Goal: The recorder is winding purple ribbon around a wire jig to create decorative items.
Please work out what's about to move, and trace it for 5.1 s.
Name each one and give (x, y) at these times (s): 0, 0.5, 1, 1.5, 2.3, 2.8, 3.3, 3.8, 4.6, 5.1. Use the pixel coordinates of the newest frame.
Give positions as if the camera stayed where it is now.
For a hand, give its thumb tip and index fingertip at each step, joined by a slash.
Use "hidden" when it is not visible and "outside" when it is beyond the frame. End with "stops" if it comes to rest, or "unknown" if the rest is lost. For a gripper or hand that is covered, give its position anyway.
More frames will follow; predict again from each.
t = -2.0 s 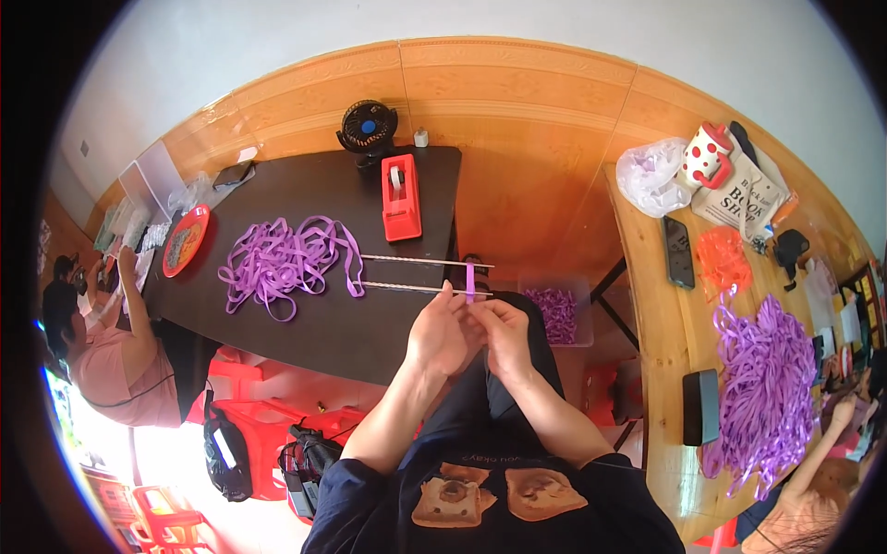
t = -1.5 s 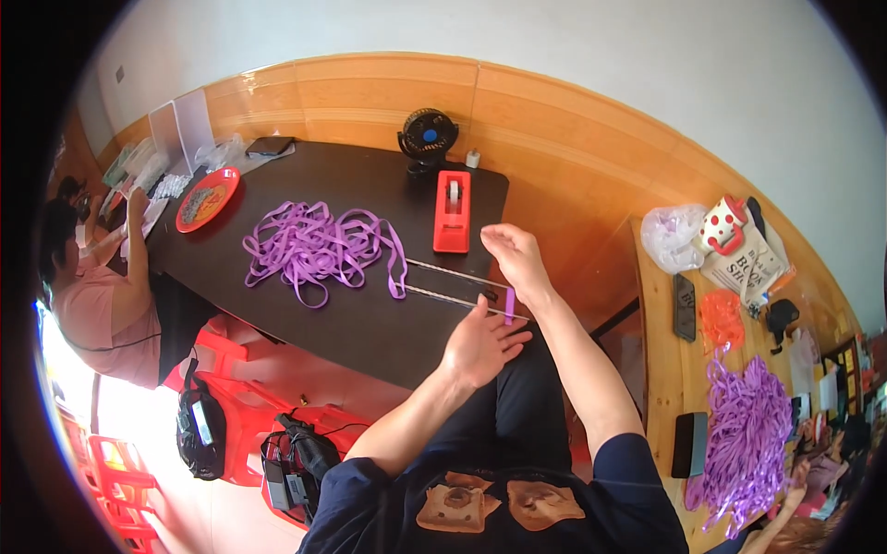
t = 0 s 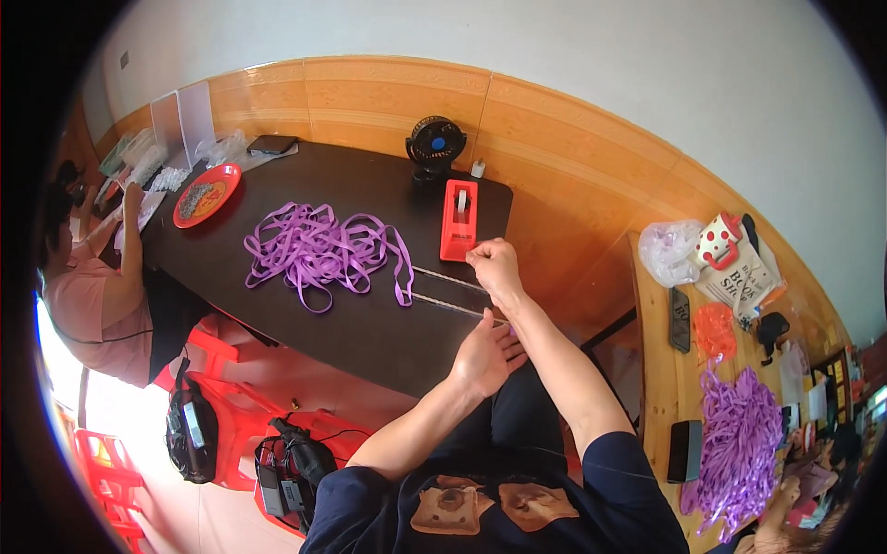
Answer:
right hand: (466, 254)/(470, 262) (459, 249)/(463, 264) (459, 247)/(466, 263) (525, 283)/(518, 290) (511, 313)/(531, 323) (508, 314)/(524, 325) (521, 317)/(519, 324) (533, 317)/(516, 318) (525, 325)/(519, 323) (511, 327)/(495, 318)

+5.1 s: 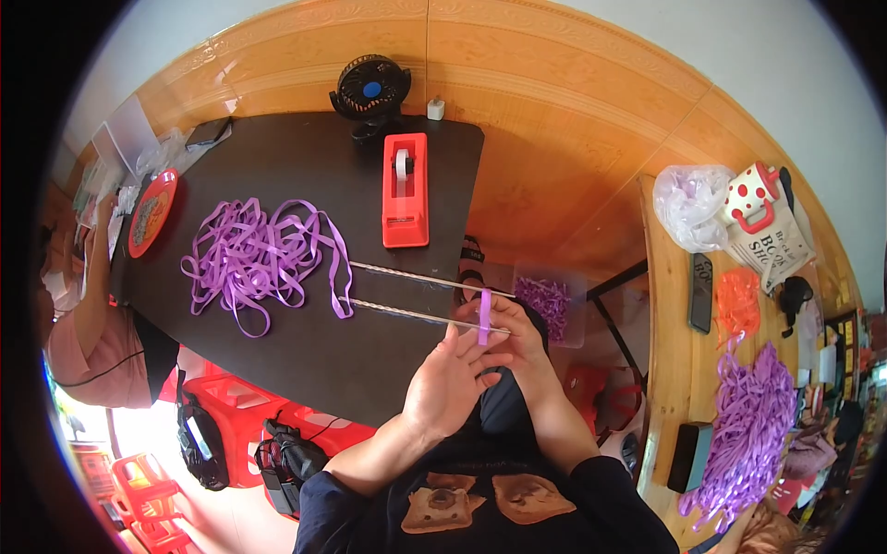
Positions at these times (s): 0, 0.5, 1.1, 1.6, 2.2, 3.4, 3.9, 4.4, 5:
left hand: (446, 328)/(494, 330) (448, 328)/(497, 330) (452, 323)/(499, 327) (455, 319)/(500, 324) (457, 320)/(503, 324) (437, 322)/(491, 329) (438, 324)/(492, 328) (455, 327)/(489, 326) (360, 333)/(352, 313)
right hand: (491, 314)/(471, 301) (484, 311)/(472, 308) (481, 308)/(468, 300) (501, 300)/(517, 259) (492, 301)/(504, 257) (506, 292)/(469, 260) (486, 308)/(472, 270) (490, 292)/(479, 265) (583, 302)/(589, 291)

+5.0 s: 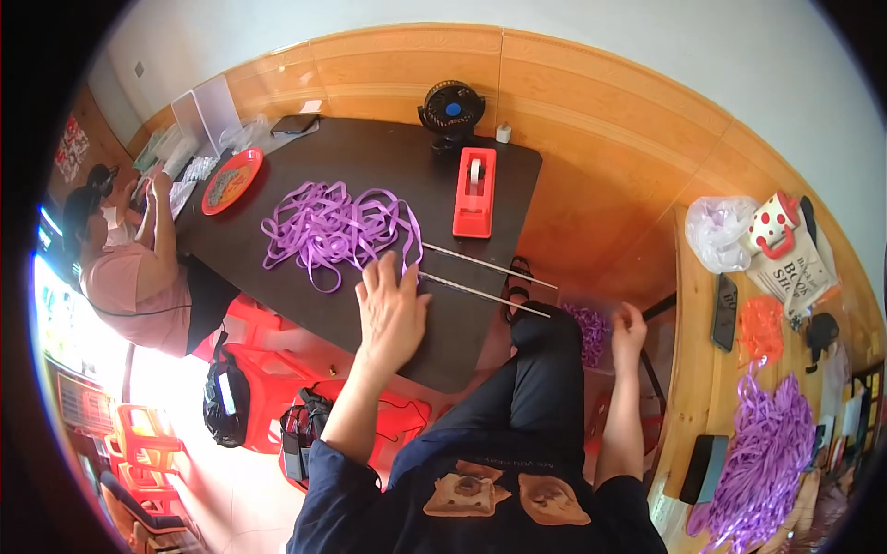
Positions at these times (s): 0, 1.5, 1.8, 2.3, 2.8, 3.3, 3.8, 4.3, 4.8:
purple ribbon loop: (412, 245) (546, 397) (513, 431) (546, 419) (519, 403) (535, 380) (549, 291) (526, 300) (516, 340)
left hand: (420, 298)/(416, 281) (486, 418)/(500, 427) (537, 426)/(544, 432) (520, 432)/(534, 432) (524, 387)/(543, 395) (533, 386)/(547, 383) (541, 323)/(550, 315) (523, 319)/(532, 315) (504, 401)/(516, 402)
right hand: (617, 314)/(623, 305) (602, 385)/(605, 366) (544, 434)/(553, 396) (587, 392)/(578, 379) (542, 393)/(536, 388) (560, 365)/(556, 355) (563, 271)/(556, 266) (526, 284)/(523, 279) (509, 362)/(502, 362)

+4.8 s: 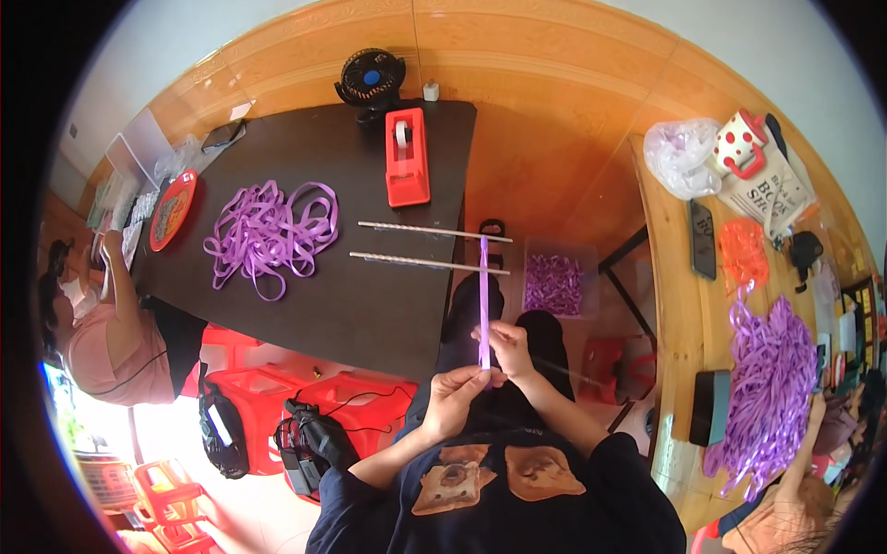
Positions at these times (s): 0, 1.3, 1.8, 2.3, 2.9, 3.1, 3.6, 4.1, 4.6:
left hand: (482, 376)/(496, 374) (466, 371)/(473, 370) (476, 357)/(472, 356) (475, 364)/(474, 363) (480, 367)/(479, 367) (479, 364)/(483, 359) (480, 366)/(482, 363) (481, 376)/(484, 373) (478, 382)/(481, 381)
right hand: (483, 331)/(476, 332) (460, 397)/(464, 399) (463, 406)/(465, 404) (463, 407)/(465, 405) (463, 404)/(467, 404) (464, 404)/(469, 404) (464, 402)/(470, 404) (494, 322)/(486, 313) (486, 340)/(478, 335)

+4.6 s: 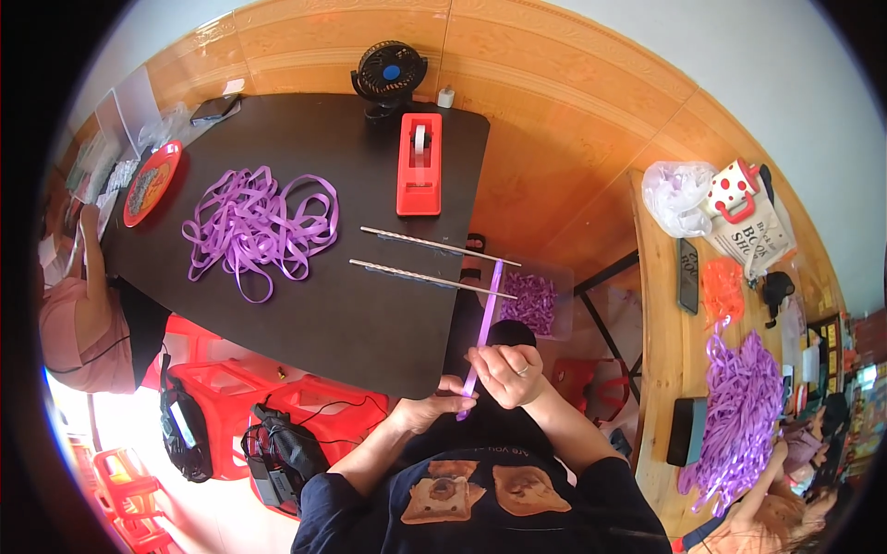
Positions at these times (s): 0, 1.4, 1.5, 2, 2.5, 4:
purple ribbon loop: (484, 335) (498, 251) (495, 248) (492, 251) (494, 253) (480, 291)
left hand: (470, 401)/(471, 399) (483, 279)/(494, 265) (483, 277)/(493, 264) (487, 272)/(490, 252) (485, 270)/(483, 247) (482, 290)/(489, 286)
right hand: (483, 360)/(478, 356) (504, 224)/(496, 222) (502, 222)/(494, 220) (498, 230)/(492, 230) (497, 235)/(489, 236) (477, 343)/(479, 322)

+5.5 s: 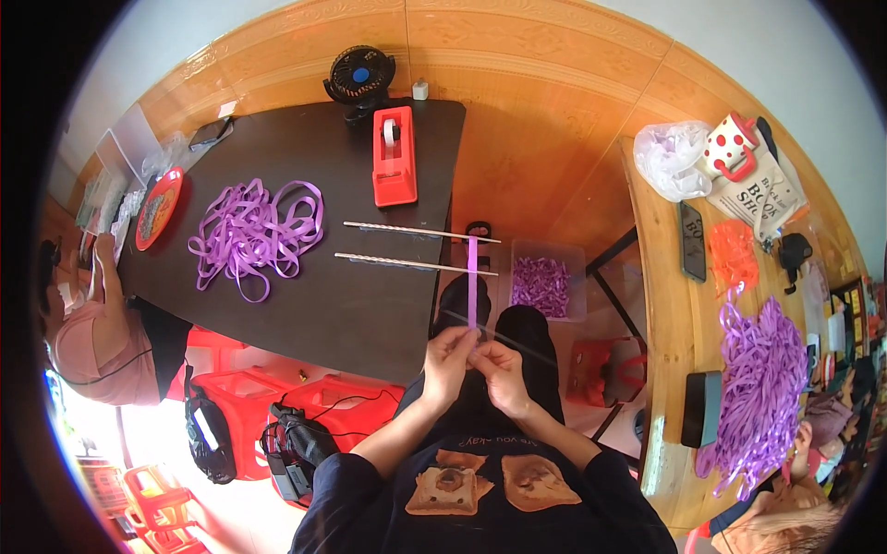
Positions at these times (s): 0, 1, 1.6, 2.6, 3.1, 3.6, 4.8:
purple ribbon loop: (473, 287) (475, 292) (480, 238) (471, 257) stops
left hand: (472, 334)/(477, 331) (461, 355)/(476, 355) (476, 274)/(475, 258) (471, 272)/(478, 261) (473, 282)/(481, 269) (454, 273)/(477, 271) (449, 270)/(477, 274)
right hand: (472, 356)/(469, 360) (471, 323)/(470, 314) (472, 220)/(482, 231) (473, 283)/(468, 274) (473, 284)/(466, 281) (472, 283)/(467, 280) (488, 283)/(485, 289)

